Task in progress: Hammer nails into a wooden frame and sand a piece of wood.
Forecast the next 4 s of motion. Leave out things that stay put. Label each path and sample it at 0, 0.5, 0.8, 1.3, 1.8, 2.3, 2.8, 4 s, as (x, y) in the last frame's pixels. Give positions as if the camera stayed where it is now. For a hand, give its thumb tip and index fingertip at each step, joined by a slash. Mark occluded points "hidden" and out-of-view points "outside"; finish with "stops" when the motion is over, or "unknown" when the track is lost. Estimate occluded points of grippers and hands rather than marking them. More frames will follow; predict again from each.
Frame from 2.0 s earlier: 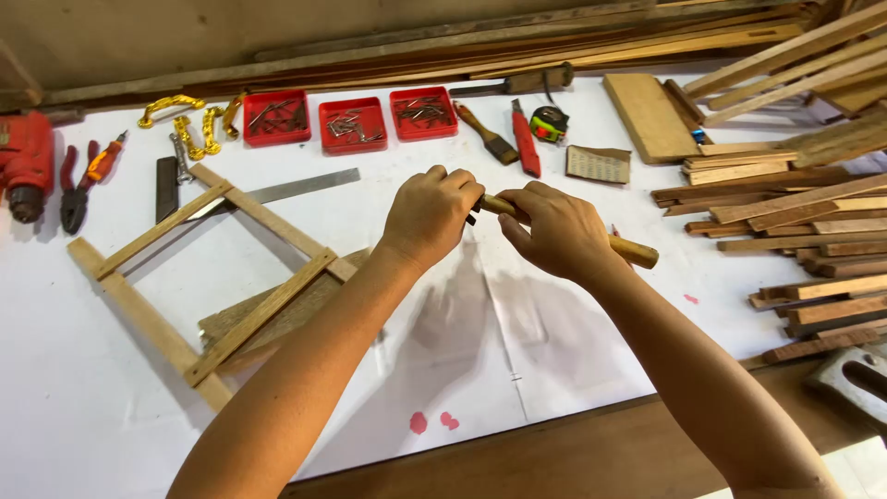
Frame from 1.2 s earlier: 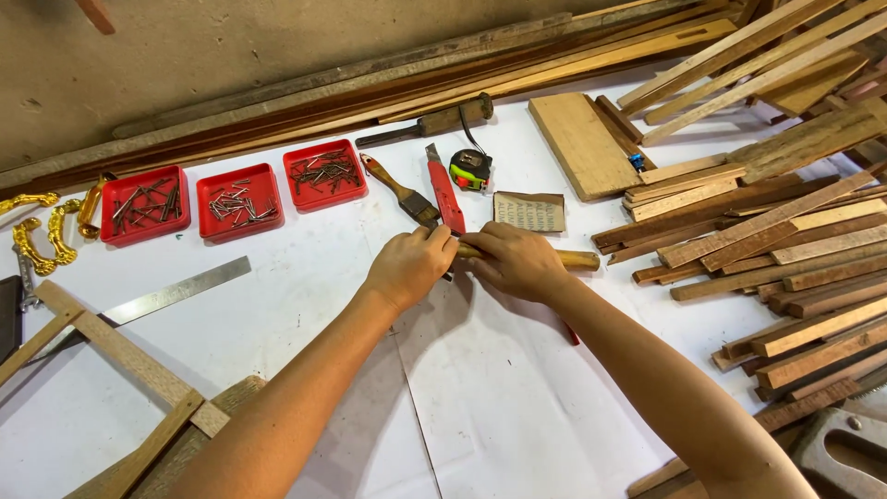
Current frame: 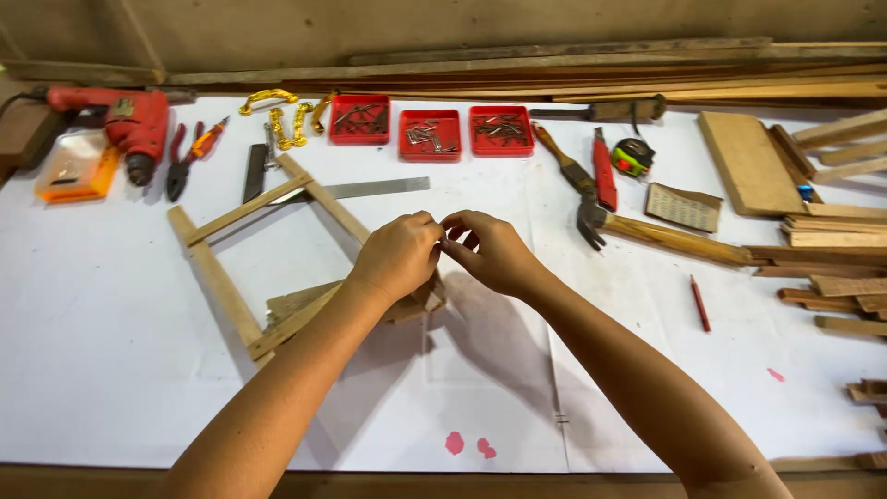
ladder-shaped wooden frame: (284, 263) (301, 254) (297, 249) (288, 229) (296, 221) (316, 141) (300, 141) (167, 153)
left hand: (434, 247)/(433, 246) (295, 260)/(292, 252) (245, 276)/(218, 245) (221, 239)/(143, 174) (246, 158)/(266, 96) (225, 106)/(179, 91) (201, 109)/(216, 127) (41, 175)/(58, 189)
right hand: (444, 246)/(443, 228) (351, 237)/(365, 226) (346, 235)/(352, 213) (353, 237)/(363, 207) (381, 218)/(404, 172) (405, 149)/(422, 158) (384, 172)/(405, 171) (262, 145)/(286, 137)

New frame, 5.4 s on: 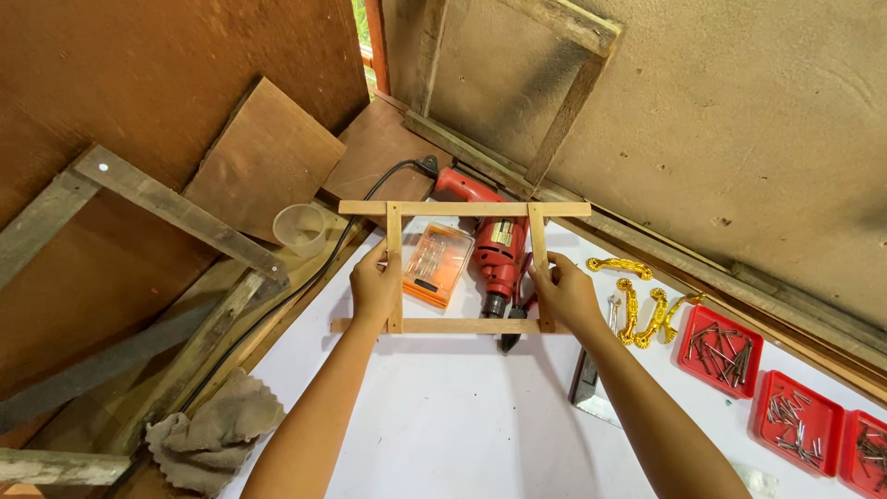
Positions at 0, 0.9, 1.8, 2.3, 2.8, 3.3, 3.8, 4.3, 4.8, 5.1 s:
ladder-shaped wooden frame: (466, 268) (472, 236) (468, 281) (454, 281) stops
thick notched wooden block: outside outside outside outside outside outside outside (424, 451) (422, 441) (392, 459)
left hand: (395, 252)/(394, 237) (397, 225)/(391, 202) (407, 269)/(390, 249) (545, 346)/(556, 329) outside outside outside (416, 496)/(423, 420) (441, 498)/(415, 411) (486, 468)/(470, 417)
right hand: (531, 269)/(542, 260) (545, 254)/(554, 235) (550, 294)/(560, 271) (637, 385)/(650, 356) outside outside outside outside/(435, 432) (454, 490)/(431, 411) (522, 490)/(522, 421)

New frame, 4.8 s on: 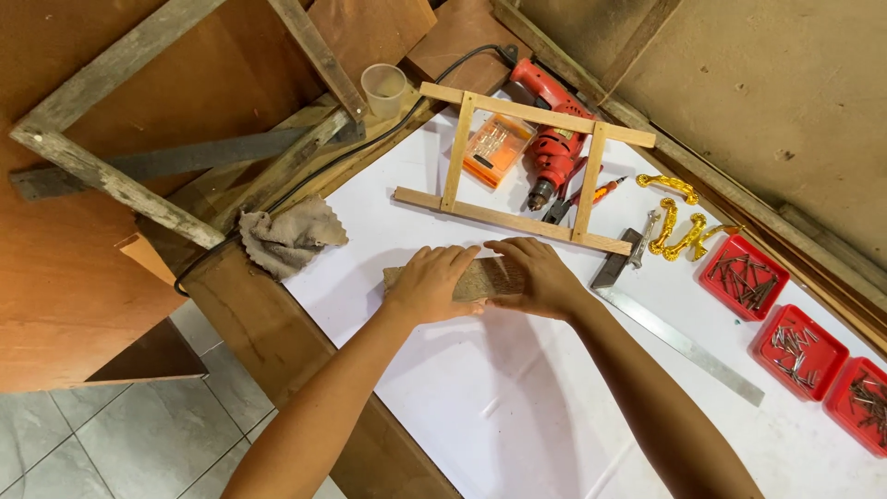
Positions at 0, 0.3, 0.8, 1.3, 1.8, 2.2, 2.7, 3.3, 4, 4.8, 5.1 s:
thick notched wooden block: (468, 281) (443, 284) (459, 279) (459, 279) hidden hidden hidden hidden hidden hidden hidden
left hand: (479, 314)/(474, 246) (523, 295)/(520, 252) (727, 413)/(744, 386) outside outside outside outside outside outside outside outside
right hand: (492, 306)/(488, 246) (549, 310)/(564, 260) (730, 454)/(772, 418) outside outside outside outside outside outside outside outside

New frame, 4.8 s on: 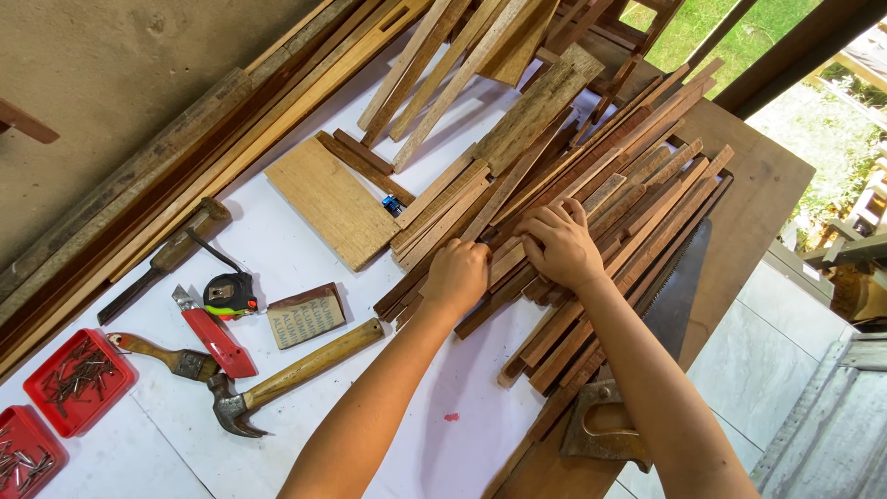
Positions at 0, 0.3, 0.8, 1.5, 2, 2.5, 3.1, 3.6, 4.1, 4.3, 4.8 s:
flat brown wood strip: hidden hidden hidden hidden hidden hidden (539, 184) (523, 167) (529, 199) (510, 231) (433, 314)
short pale wood strip: (547, 215) (548, 215) (545, 197) (549, 194) (549, 193) (548, 201) (507, 269) stops
left hand: (482, 259)/(483, 257) (483, 258)/(484, 257) (497, 265)/(474, 245) (491, 259)/(483, 261) (492, 268)/(479, 242) (494, 252)/(483, 251) (461, 252)/(447, 229) (450, 234)/(443, 236) (447, 274)/(434, 260) (422, 304)/(412, 309) (331, 411)/(323, 410)
right hand: (526, 238)/(521, 232) (518, 230)/(520, 223) (517, 237)/(500, 215) (524, 241)/(521, 231) (521, 245)/(505, 219) (522, 242)/(516, 227) (484, 219)/(468, 197) (482, 220)/(467, 203) (483, 254)/(464, 232) (458, 291)/(450, 264) (377, 414)/(367, 383)

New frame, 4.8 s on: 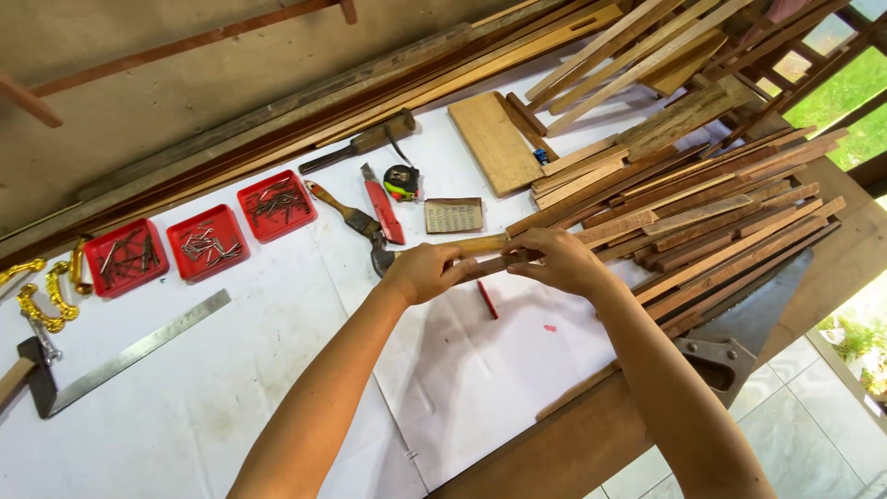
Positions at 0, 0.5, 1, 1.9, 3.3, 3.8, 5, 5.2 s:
folded piece of sandpaper: (453, 215) (453, 215) (453, 215) (453, 215) (442, 208) (420, 247) (309, 372) (233, 389)
flat brown wood strip: (543, 247) (432, 302) (357, 338) (336, 375) (336, 375) (336, 375) (296, 361) (237, 379)
left hand: (472, 264)/(455, 272) (334, 363)/(335, 339) (261, 426)/(259, 406) (291, 384)/(288, 365) (420, 200)/(425, 184) (406, 226)/(405, 219) (295, 405)/(287, 371) (224, 420)/(219, 392)
right hand: (511, 272)/(508, 249) (377, 349)/(371, 328) (303, 400)/(290, 382) (314, 380)/(297, 359) (444, 196)/(438, 181) (423, 235)/(418, 229) (322, 406)/(297, 370) (245, 422)/(223, 386)

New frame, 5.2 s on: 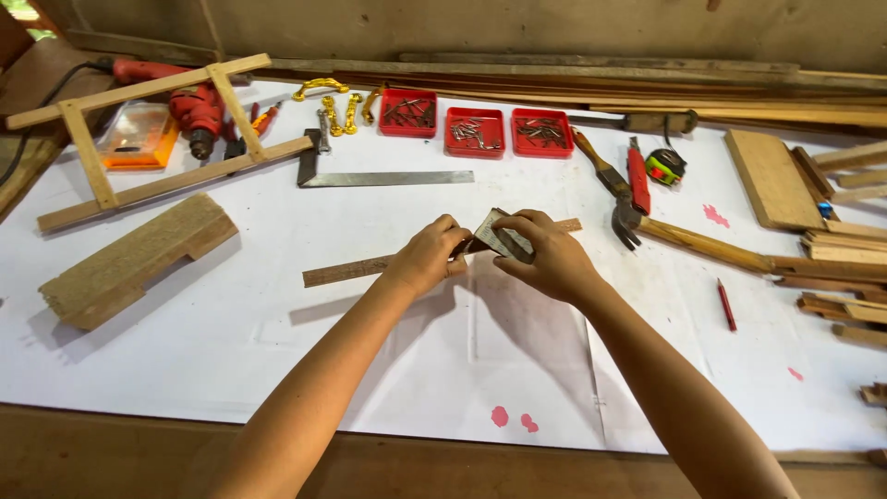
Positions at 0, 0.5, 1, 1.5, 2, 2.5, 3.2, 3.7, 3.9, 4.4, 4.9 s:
folded piece of sandpaper: (500, 236) (403, 214) (427, 213) (489, 221) (462, 230) (515, 232) (520, 230) (508, 228) (520, 228) (480, 230) (448, 223)
flat brown wood strip: (443, 252) (381, 242) (402, 237) (415, 239) (421, 241) (422, 239) (421, 238) (423, 238) (421, 240) (425, 240) (429, 239)
left hand: (460, 262)/(469, 238) (386, 243)/(390, 223) (412, 235)/(415, 221) (427, 237)/(431, 227) (443, 241)/(441, 230) (441, 239)/(442, 233) (442, 240)/(442, 234) (439, 239)/(440, 232) (442, 239)/(442, 234) (434, 239)/(443, 218) (435, 239)/(436, 227)
right hand: (500, 264)/(499, 227) (413, 246)/(406, 219) (439, 244)/(431, 224) (497, 246)/(497, 232) (472, 258)/(476, 247) (516, 259)/(532, 254) (526, 257)/(535, 254) (530, 251)/(517, 238) (536, 250)/(523, 240) (500, 250)/(484, 237) (465, 249)/(451, 236)

